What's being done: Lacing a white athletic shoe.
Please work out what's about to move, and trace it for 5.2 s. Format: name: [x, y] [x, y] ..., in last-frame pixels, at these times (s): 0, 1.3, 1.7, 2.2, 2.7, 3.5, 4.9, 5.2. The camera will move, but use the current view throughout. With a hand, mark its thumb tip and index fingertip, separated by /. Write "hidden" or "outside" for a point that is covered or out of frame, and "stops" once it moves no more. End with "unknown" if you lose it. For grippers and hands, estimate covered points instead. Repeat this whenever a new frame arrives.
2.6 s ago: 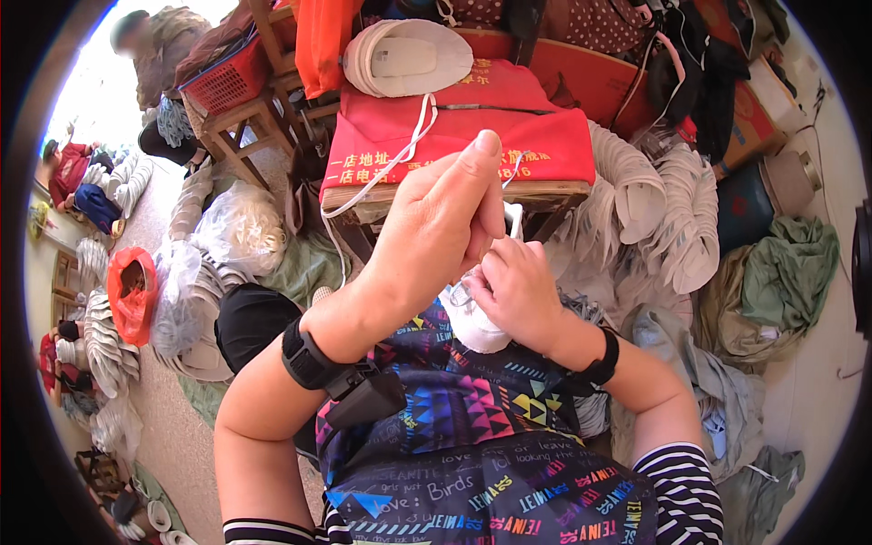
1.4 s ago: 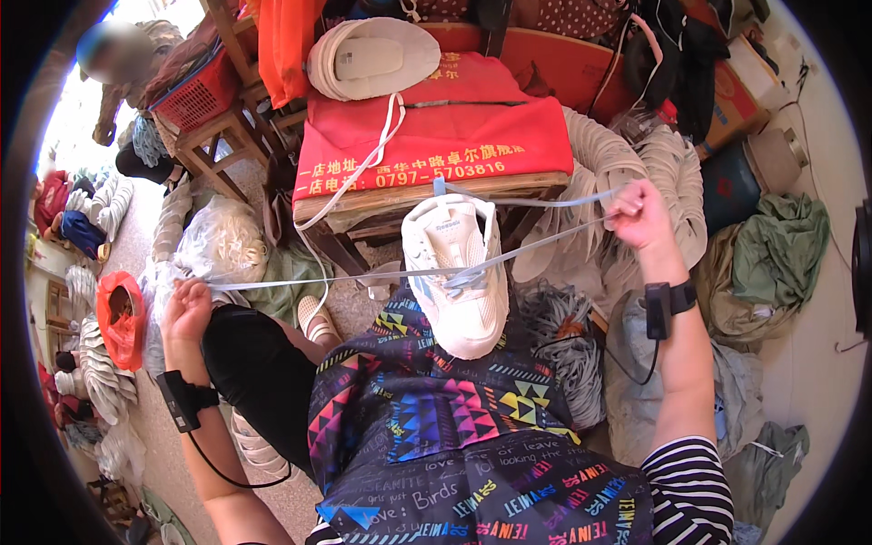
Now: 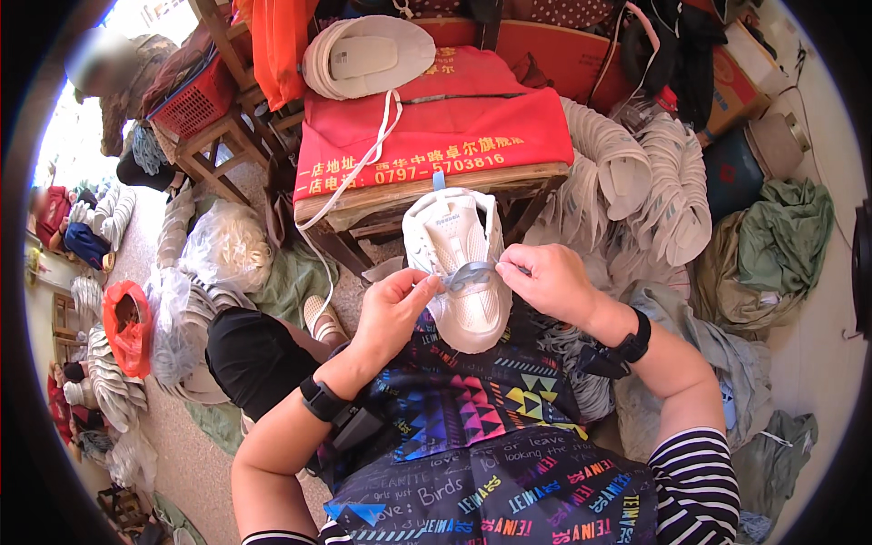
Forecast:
light blue shoelace: [467, 275] [466, 276] [465, 276] [439, 278] [539, 187] [460, 262] [449, 260] [466, 258]
left hand: [433, 278]/[439, 286] [424, 282]/[424, 269] [438, 282]/[436, 275] [440, 188]/[447, 185] [507, 246]/[498, 299] [426, 140]/[449, 226] [247, 174]/[268, 164] [215, 241]/[226, 230]
right hand: [504, 264]/[508, 266] [494, 264]/[500, 252] [480, 256]/[487, 253] [455, 248]/[454, 248] unknown

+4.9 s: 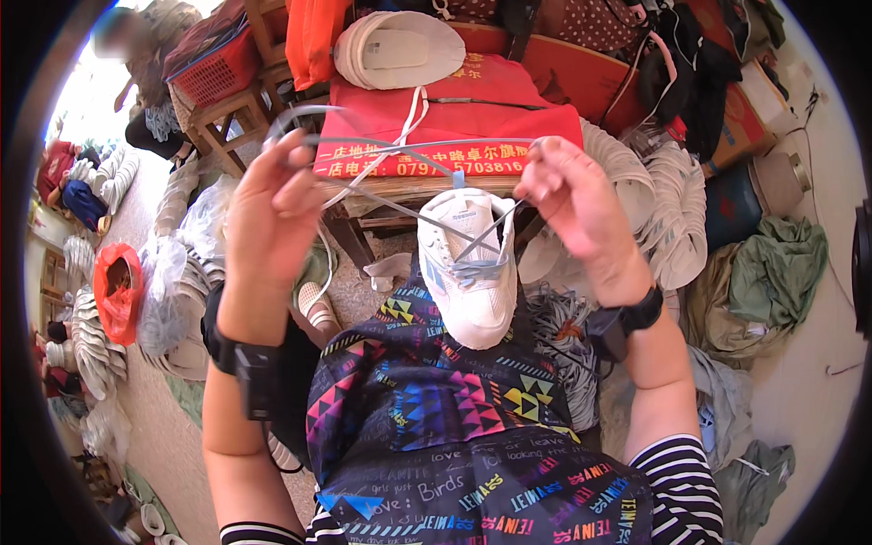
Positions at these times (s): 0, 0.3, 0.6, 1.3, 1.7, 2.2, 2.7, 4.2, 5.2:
light blue shoelace: [474, 253] [483, 256] [482, 252] [479, 264] [478, 267] [477, 266] [474, 270] [454, 270] [462, 268]
left hand: [283, 141]/[307, 135] [228, 208]/[242, 198] [194, 212]/[210, 194] [236, 234]/[238, 213] [428, 251]/[438, 263] [443, 260]/[444, 278] [444, 267]/[440, 275] [412, 257]/[421, 250] [411, 270]/[419, 267]
right hand: [552, 150]/[538, 160] [577, 171]/[571, 181] [613, 169]/[605, 174] [677, 218]/[674, 210] [514, 248]/[513, 255] [513, 253]/[521, 255] [516, 252]/[514, 242] [486, 254]/[484, 244] [495, 238]/[488, 219]

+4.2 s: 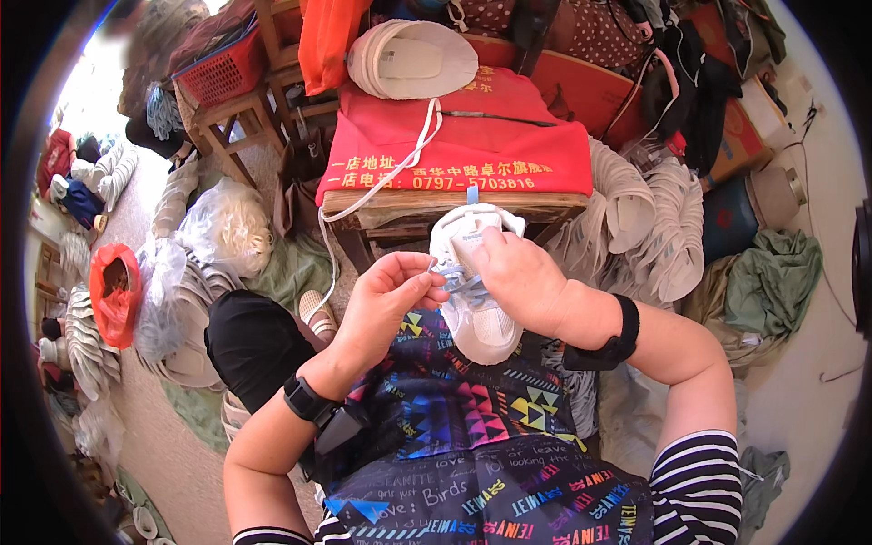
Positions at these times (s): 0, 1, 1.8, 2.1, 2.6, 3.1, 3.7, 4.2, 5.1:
light blue shoelace: [465, 285] [472, 282] [470, 285] [468, 287] [478, 282] [480, 276] [495, 270] [487, 286] [481, 275]
left hand: [424, 272]/[432, 265] [422, 285]/[430, 281] [435, 291]/[441, 287] [442, 295]/[449, 291] [447, 298]/[448, 293] [451, 267]/[447, 263] [468, 270]/[464, 261] [467, 259]/[467, 256] [434, 273]/[430, 261]
right hand: [495, 269]/[493, 259] [503, 253]/[498, 234] [491, 261]/[489, 244] [482, 258]/[476, 237] [481, 242]/[477, 230] [388, 109]/[389, 99] [492, 192]/[496, 176] [505, 256]/[509, 243] [523, 250]/[529, 245]

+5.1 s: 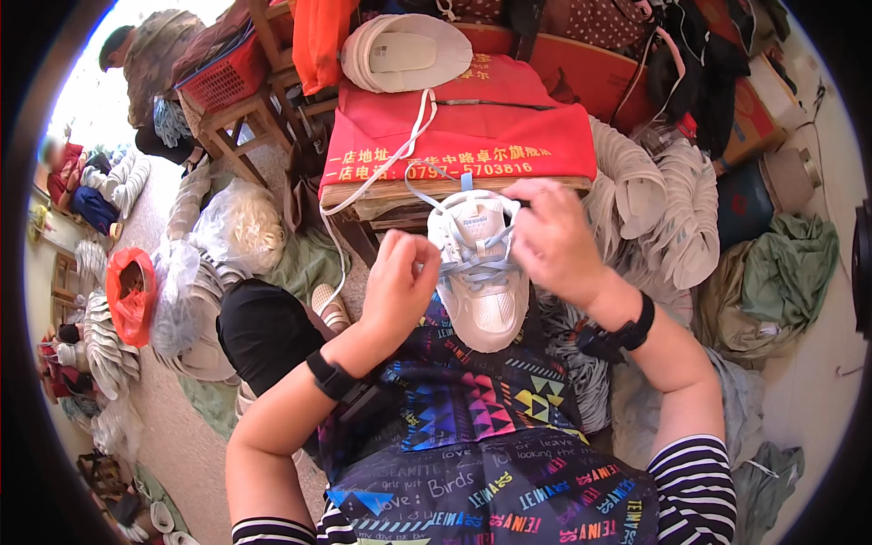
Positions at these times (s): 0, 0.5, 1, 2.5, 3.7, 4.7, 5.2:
light blue shoelace: [480, 262] [488, 259] [497, 254] [482, 256] [483, 263] stops
left hand: [433, 261]/[430, 249] [442, 271]/[436, 263] [459, 265]/[451, 261] [278, 218]/[274, 211] [448, 267]/[438, 262] [434, 254]/[425, 272] [447, 260]/[439, 260]
right hand: [522, 236]/[528, 230] [691, 169]/[694, 167] [754, 204]/[759, 203] [533, 243]/[525, 235] [514, 257]/[514, 246] [503, 246]/[506, 245] [492, 247]/[497, 253]

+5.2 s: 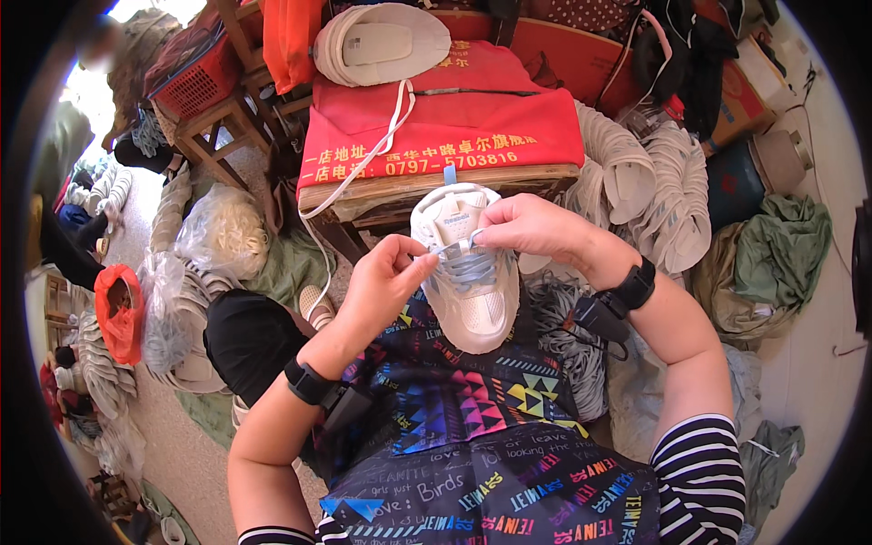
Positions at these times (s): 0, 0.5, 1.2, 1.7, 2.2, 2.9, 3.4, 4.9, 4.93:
left hand: [431, 258]/[422, 258] [390, 242]/[400, 264] [402, 242]/[399, 249] [284, 221]/[300, 212] [159, 263]/[163, 248] [388, 230]/[399, 226] [433, 259]/[433, 272] [442, 233]/[438, 236] [445, 227]/[441, 228]
right hand: [476, 242]/[482, 247] [475, 243]/[485, 241] [481, 242]/[482, 241] [540, 242]/[537, 243] [623, 173]/[613, 169] [543, 208]/[534, 199] [507, 246]/[508, 252] [479, 236]/[484, 231] [477, 232]/[481, 230]

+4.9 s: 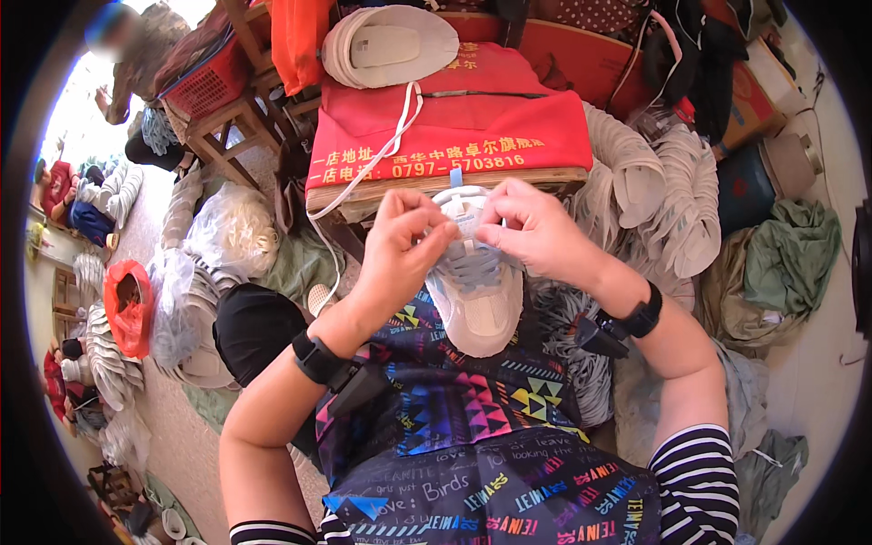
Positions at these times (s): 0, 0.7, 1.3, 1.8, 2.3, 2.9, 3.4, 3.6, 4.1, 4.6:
light blue shoelace: [473, 263] [487, 250] [464, 236] [486, 217] [468, 253] [478, 250] [475, 255] [480, 256] [476, 257] [476, 263]
left hand: [451, 231]/[447, 231] [491, 194]/[507, 225] [469, 133]/[492, 165] [463, 126]/[492, 166] [358, 99]/[402, 97] [204, 222]/[212, 218] [394, 222]/[408, 222] [423, 238]/[434, 244] [433, 252]/[432, 266] [441, 248]/[440, 265]
right hand: [483, 237]/[488, 234] [605, 8]/outside [458, 271]/[469, 250] [447, 278]/[456, 264] [470, 233]/[467, 225] [660, 157]/[646, 157] [558, 201]/[548, 211] [531, 232]/[525, 232] [519, 234]/[526, 233] [512, 241]/[515, 232]

